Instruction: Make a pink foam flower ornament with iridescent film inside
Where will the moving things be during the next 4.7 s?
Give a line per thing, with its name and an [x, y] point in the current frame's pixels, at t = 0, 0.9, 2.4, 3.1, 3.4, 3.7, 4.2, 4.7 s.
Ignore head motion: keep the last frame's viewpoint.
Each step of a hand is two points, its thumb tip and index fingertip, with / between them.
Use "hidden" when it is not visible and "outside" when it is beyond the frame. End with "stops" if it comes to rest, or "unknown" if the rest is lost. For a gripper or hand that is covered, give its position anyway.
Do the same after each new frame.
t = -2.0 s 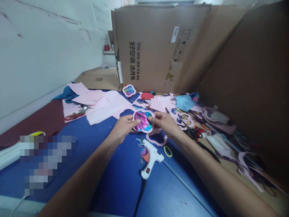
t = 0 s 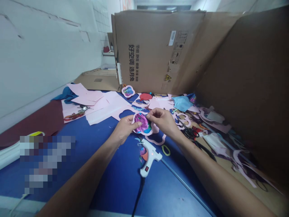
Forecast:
pink foam flower with magenta and blue iridescent film: [142, 123] [142, 123] [141, 128] [141, 129] [141, 128] [140, 127] [139, 125] [142, 122]
left hand: [146, 124]/[144, 119] [145, 121]/[142, 119] [143, 119]/[141, 123] [142, 119]/[142, 122] [142, 119]/[141, 122] [141, 118]/[140, 121] [139, 116]/[137, 121] [142, 118]/[138, 123]
right hand: [146, 115]/[149, 118] [146, 114]/[148, 111] [141, 120]/[145, 122] [140, 121]/[146, 123] [141, 118]/[146, 123] [145, 113]/[147, 122] [140, 121]/[145, 123] [144, 117]/[150, 121]

